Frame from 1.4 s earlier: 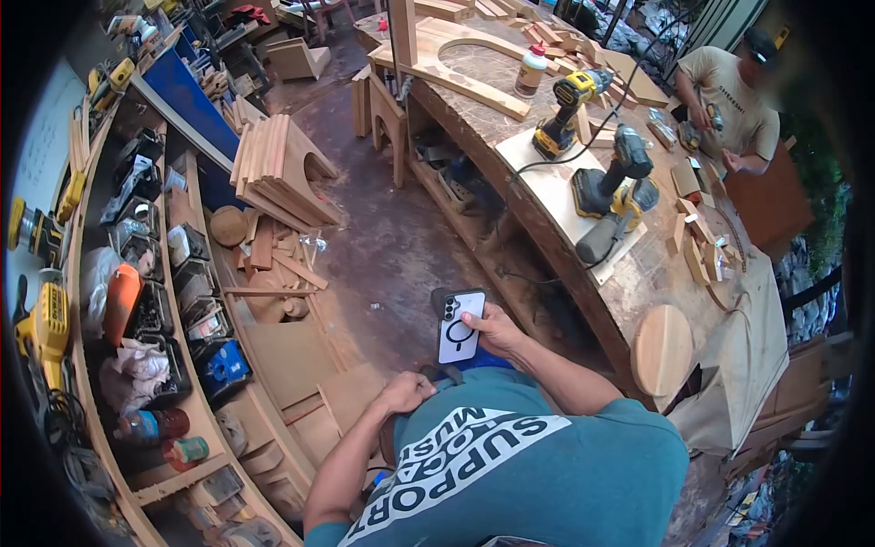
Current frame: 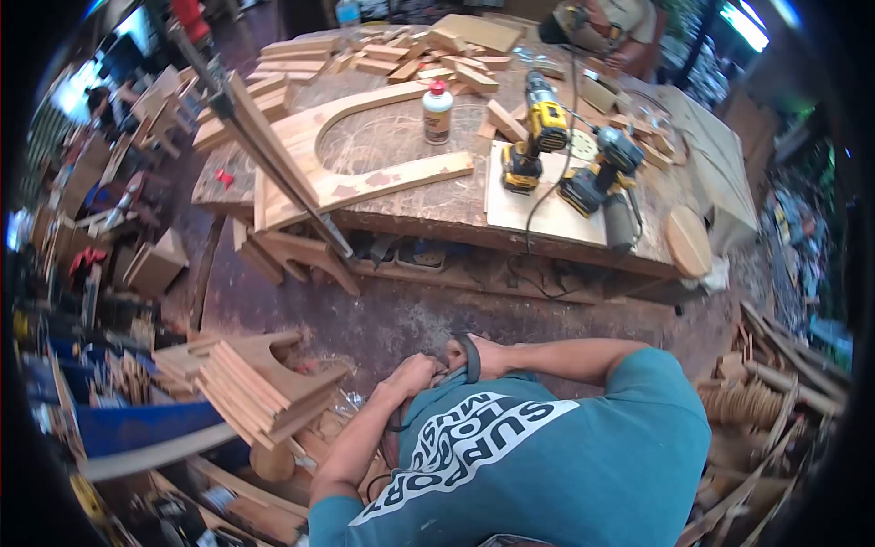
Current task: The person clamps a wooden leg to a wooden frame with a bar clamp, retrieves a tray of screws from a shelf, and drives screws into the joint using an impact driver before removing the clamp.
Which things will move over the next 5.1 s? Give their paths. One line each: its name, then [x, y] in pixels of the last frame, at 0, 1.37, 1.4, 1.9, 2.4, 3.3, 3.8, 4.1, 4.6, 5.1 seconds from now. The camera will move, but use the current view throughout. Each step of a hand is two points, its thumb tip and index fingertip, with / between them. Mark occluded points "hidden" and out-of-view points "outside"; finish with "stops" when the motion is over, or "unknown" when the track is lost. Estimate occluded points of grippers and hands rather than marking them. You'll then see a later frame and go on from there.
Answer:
long wooden leg: [273, 148] [273, 148] [273, 148] [260, 144] [288, 126] [297, 130] [292, 127] [295, 125] stops
left hand: [439, 378]/[442, 372] [280, 264]/[259, 245] [276, 253]/[253, 234] [294, 158]/[284, 143] [297, 158]/[290, 145] [296, 156]/[284, 146] [293, 153]/[283, 142] [296, 153]/[286, 140] [294, 164]/[295, 154] [294, 164]/[296, 155]
right hand: [460, 376]/[456, 371] [402, 250]/[404, 236] [399, 240]/[400, 226] [326, 209]/[321, 184] [317, 210]/[319, 191] [318, 211]/[320, 195] [321, 213]/[319, 190] [317, 212]/[315, 191] [313, 211]/[312, 185] [324, 213]/[317, 186]

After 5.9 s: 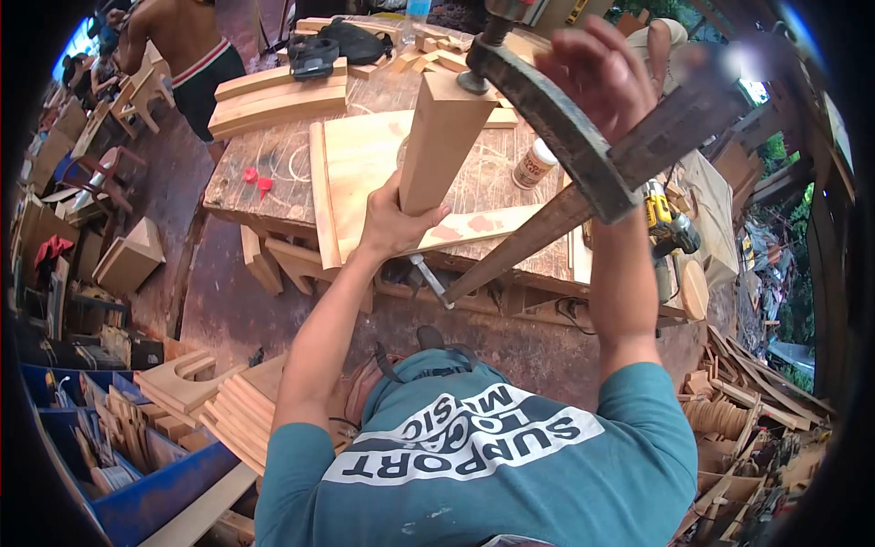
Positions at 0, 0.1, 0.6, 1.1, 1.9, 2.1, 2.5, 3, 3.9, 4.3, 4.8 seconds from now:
long wooden leg: [437, 148] [443, 145] [424, 195] [426, 199] [428, 194] [429, 198] [426, 201] [432, 158] [432, 159] [435, 156] [430, 162]
long steel bar clamp: [567, 208] [567, 208] [558, 212] [566, 213] [569, 209] [569, 214] [561, 208] [562, 210] [574, 220] [586, 223] [577, 216]
left hand: [447, 209]/[428, 172] [458, 193]/[425, 141] [490, 98]/[476, 70] [492, 100]/[469, 73] [490, 97]/[470, 67] [490, 98]/[467, 67] [496, 94]/[469, 66] [392, 252]/[386, 222] [405, 249]/[398, 223] [407, 251]/[391, 215] [401, 264]/[377, 227]
right hand: [614, 64]/[583, 25] outside outside outside outside [608, 10]/[580, 9] [610, 8]/[584, 5] [613, 27]/[588, 22] [613, 40]/[593, 35] [583, 35]/[561, 31] [589, 55]/[564, 47]

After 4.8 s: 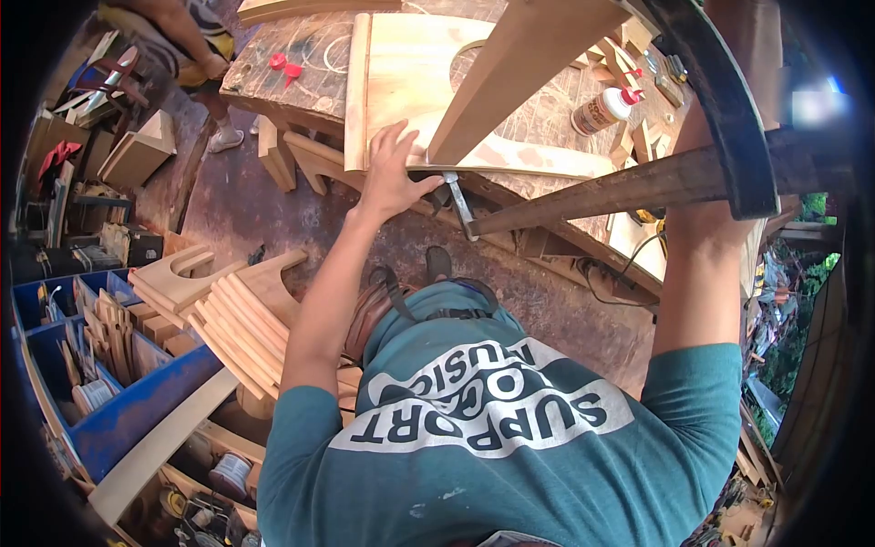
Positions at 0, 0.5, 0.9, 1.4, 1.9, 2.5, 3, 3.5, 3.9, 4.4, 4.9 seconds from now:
long wooden leg: [509, 68] [509, 68] [509, 68] [509, 68] [476, 63] [482, 62] [488, 72] [491, 74] [502, 74] stops
long steel bar clamp: [649, 185] [642, 167] [652, 178] [661, 173] [643, 154] [644, 153] [645, 160] [647, 166] [656, 171] [655, 166] [659, 174]
left hand: [435, 180]/[417, 133] [606, 246]/[596, 163] [596, 201]/[589, 184] [605, 213]/[596, 181] [443, 166]/[443, 134] [446, 165]/[444, 137] [445, 163]/[441, 138] [444, 169]/[439, 127] [440, 170]/[440, 120] [439, 164]/[442, 134] [440, 165]/[443, 135]
right hand: [718, 29]/[692, 8] [723, 34]/[701, 12] [715, 38]/[693, 16] [727, 76]/[707, 51] [726, 82]/[711, 58] [732, 102]/[719, 77] [719, 103]/[705, 77] [714, 116]/[701, 89] [713, 124]/[700, 96] [718, 137]/[707, 106] [716, 139]/[705, 104]

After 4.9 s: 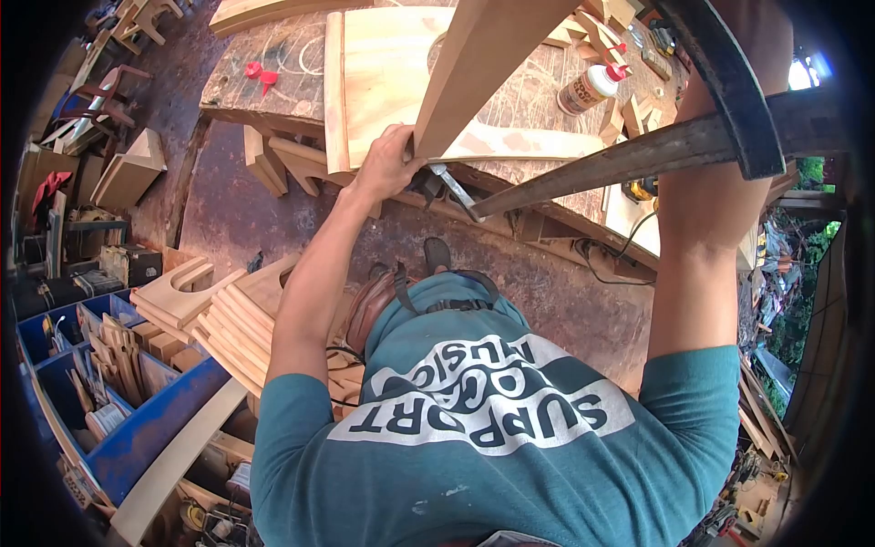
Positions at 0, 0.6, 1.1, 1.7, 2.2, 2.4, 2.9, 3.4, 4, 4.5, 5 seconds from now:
long steel bar clamp: [649, 152] [648, 149] [644, 145] [649, 143] [654, 141] [657, 146] [663, 146] [664, 158] [673, 140] [678, 134] [666, 133]
left hand: [424, 158]/[424, 127] [425, 159]/[421, 127] [423, 159]/[422, 128] [429, 169]/[402, 130] [575, 180]/[569, 156] [576, 183]/[570, 159] [573, 184]/[571, 158] [566, 186]/[569, 162] [482, 166]/[448, 116] [457, 122]/[447, 84] [456, 126]/[446, 89]
right hand: [708, 112]/[694, 75] [714, 110]/[699, 66] [720, 110]/[704, 61] [731, 123]/[720, 66] [718, 118]/[703, 55] [717, 122]/[703, 56] [741, 120]/[731, 53] [746, 116]/[734, 42] [768, 132]/[764, 57] [737, 113]/[734, 34] [729, 72]/[726, 21]

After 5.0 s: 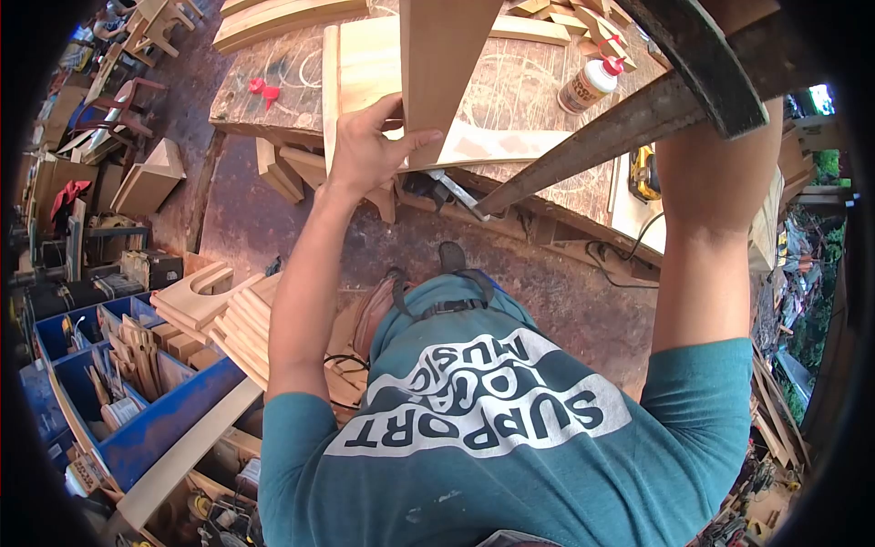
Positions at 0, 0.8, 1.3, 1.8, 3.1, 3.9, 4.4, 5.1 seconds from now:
long steel bar clamp: [632, 123] [631, 141] [640, 148] hidden hidden [640, 126] [623, 136] [630, 146]
left hand: [436, 134]/[424, 98] [435, 136]/[429, 96] [496, 211]/[461, 152] unknown

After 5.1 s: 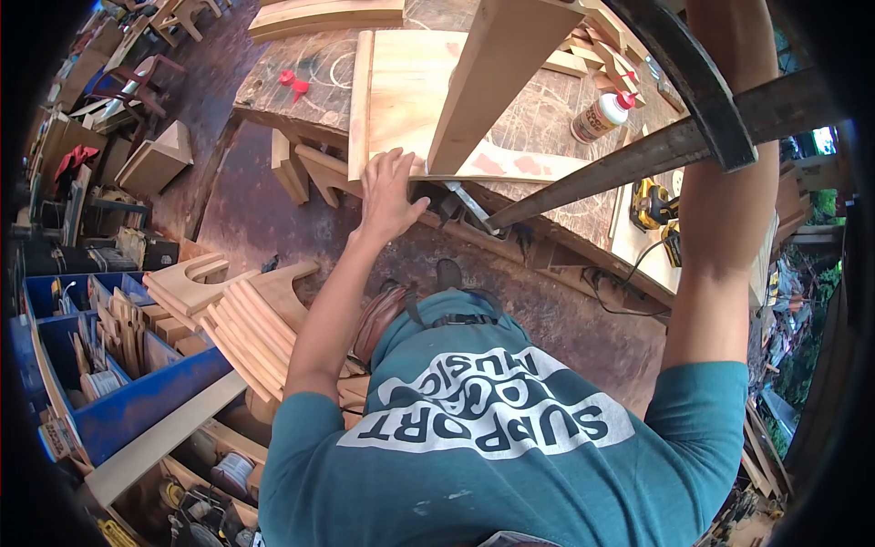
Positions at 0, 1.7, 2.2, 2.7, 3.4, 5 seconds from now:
arched wooden frame: [410, 101] [410, 101] [409, 101] [409, 101] [403, 97] outside
long wooden leg: [492, 79] [492, 79] [492, 79] [492, 79] [464, 78] [687, 21]
long steel bar clamp: [649, 156] [627, 133] hidden hidden [625, 145] [683, 96]
left hand: [424, 200]/[413, 156] [372, 208]/[361, 193] unknown

